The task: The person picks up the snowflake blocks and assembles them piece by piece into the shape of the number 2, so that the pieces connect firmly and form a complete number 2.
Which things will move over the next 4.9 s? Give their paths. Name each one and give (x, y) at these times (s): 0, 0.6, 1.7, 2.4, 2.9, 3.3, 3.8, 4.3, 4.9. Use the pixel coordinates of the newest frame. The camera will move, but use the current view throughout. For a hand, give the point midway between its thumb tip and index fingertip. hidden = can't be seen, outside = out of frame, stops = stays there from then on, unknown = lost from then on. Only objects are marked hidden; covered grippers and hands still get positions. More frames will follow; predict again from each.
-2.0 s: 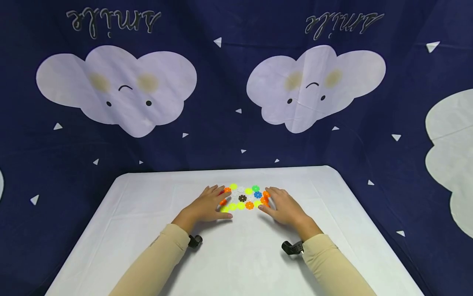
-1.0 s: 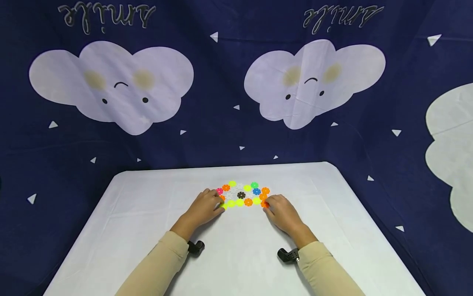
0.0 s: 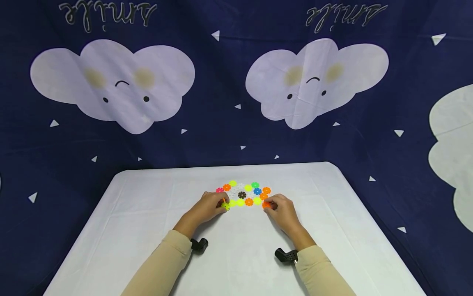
yellow snowflake block: (226, 206) (239, 204) (241, 207) (237, 207) (232, 201) (228, 198) stops
orange snowflake block: (267, 205) (251, 205) (247, 209) (245, 209) (240, 203) (237, 200) stops
left hand: (228, 208) (239, 204) (240, 208) (243, 208) (240, 203) (237, 202) stops
right hand: (265, 206) (253, 206) (248, 210) (246, 209) (244, 206) (256, 198) (248, 202) stops

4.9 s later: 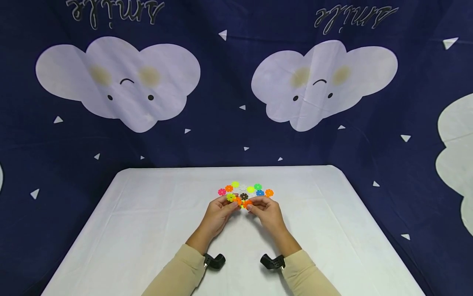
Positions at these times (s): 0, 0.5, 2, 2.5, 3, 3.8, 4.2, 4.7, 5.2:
yellow snowflake block: (231, 197) (232, 198) (230, 201) (223, 195) stops
orange snowflake block: (239, 201) (239, 201) (237, 204) (230, 198) stops
orange snowflake block: (247, 204) (244, 204) (241, 207) (237, 201) stops
yellow snowflake block: (260, 202) (260, 202) (260, 202) (260, 202) (260, 202) (258, 202) (254, 204) (247, 205) (243, 204)
right hand: (249, 204) (246, 205) (244, 207) (255, 199) (265, 203) (257, 202) (254, 205) (247, 205) (244, 206)

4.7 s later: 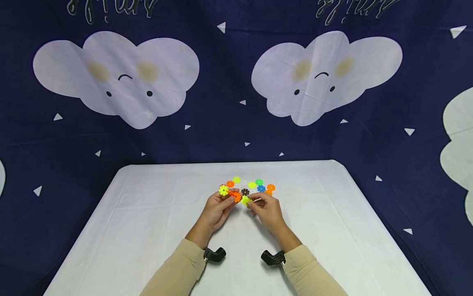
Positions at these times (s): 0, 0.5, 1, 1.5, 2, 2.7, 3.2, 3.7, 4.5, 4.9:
yellow snowflake block: (223, 190) (223, 190) (226, 190) (226, 191) (225, 192) (220, 188) (220, 189) (221, 191) (207, 186) (221, 196)
orange snowflake block: (231, 193) (231, 193) (233, 193) (233, 195) (232, 194) (228, 191) (227, 191) (228, 192) (214, 186) (228, 194)
orange snowflake block: (236, 197) (236, 197) (238, 199) (238, 200) (237, 198) (234, 194) (234, 195) (235, 195) (221, 187) (235, 194)
left hand: (234, 194) (234, 194) (236, 195) (236, 196) (237, 196) (233, 191) (231, 192) (234, 192) (221, 187) (232, 195)
right hand: (248, 201) (245, 202) (244, 202) (243, 202) (243, 201) (270, 196) (270, 194) (269, 194) (247, 202) (243, 202)

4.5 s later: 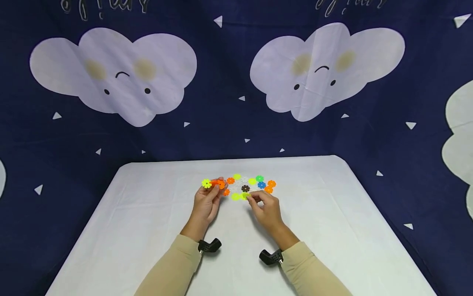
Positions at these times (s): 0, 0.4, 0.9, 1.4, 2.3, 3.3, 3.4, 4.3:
yellow snowflake block: (206, 183) (221, 193) (223, 193) (225, 196) (220, 196) (219, 191) stops
orange snowflake block: (214, 183) (228, 191) (230, 193) (231, 193) (227, 192) stops
orange snowflake block: (221, 184) (235, 191) (237, 194) (237, 192) (234, 191) stops
orange snowflake block: (269, 190) (269, 190) (269, 190) (269, 190) hidden (259, 192) (254, 195) (245, 196)
left hand: (220, 184) (232, 191) (236, 192) stops
right hand: (247, 198) (242, 199) (242, 199) (245, 196) (255, 191) (258, 194) (253, 197) (245, 196)

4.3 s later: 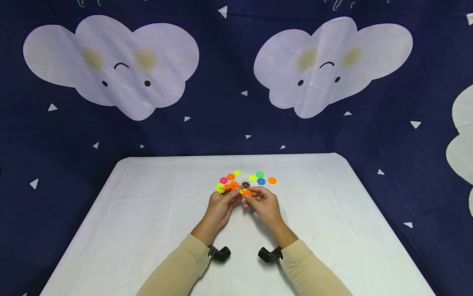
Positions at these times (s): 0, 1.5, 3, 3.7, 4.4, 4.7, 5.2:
yellow snowflake block: (220, 188) (208, 190) (206, 190) (212, 199) (211, 198) (207, 193) (203, 191)
orange snowflake block: (228, 187) (215, 187) (212, 187) (216, 193) (216, 193) (212, 189) (209, 187)
orange snowflake block: (234, 185) (222, 185) (219, 183) (221, 189) (221, 188) (217, 184) (214, 183)
yellow snowflake block: (242, 191) (230, 188) (226, 184) (228, 188) (229, 188) (224, 185) (221, 184)
orange snowflake block: (247, 193) (237, 191) (234, 187) (236, 189) (236, 189) (232, 187) (229, 185)
yellow snowflake block: (247, 192) (247, 192) (245, 193) (241, 195) (240, 195) (236, 192) (234, 191)
left hand: (239, 188) (237, 190) (232, 184) (237, 188) (238, 188) (233, 184) (228, 183)
right hand: (246, 194) (251, 194) (244, 194) (241, 197) (241, 197) (242, 195) (237, 192)

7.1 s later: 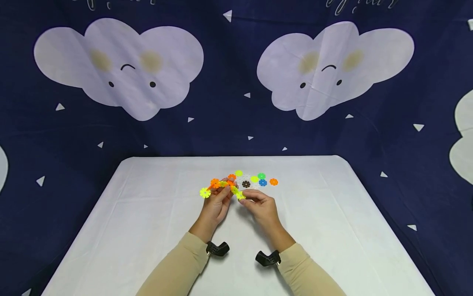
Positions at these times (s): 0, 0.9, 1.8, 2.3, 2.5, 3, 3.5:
yellow snowflake block: (205, 192) (204, 193) (209, 185) (210, 186) (207, 181) (204, 178) (203, 188)
orange snowflake block: (210, 188) (209, 188) (215, 181) (215, 181) (211, 178) (208, 174) (207, 182)
orange snowflake block: (215, 183) (214, 185) (220, 178) (219, 177) (216, 174) (212, 172) (211, 177)
yellow snowflake block: (223, 184) (222, 184) (226, 180) (226, 178) (223, 176) (220, 174) (219, 178)
right hand: (242, 199) (242, 197) (244, 196) (243, 194) (249, 190) (271, 182) (272, 183)

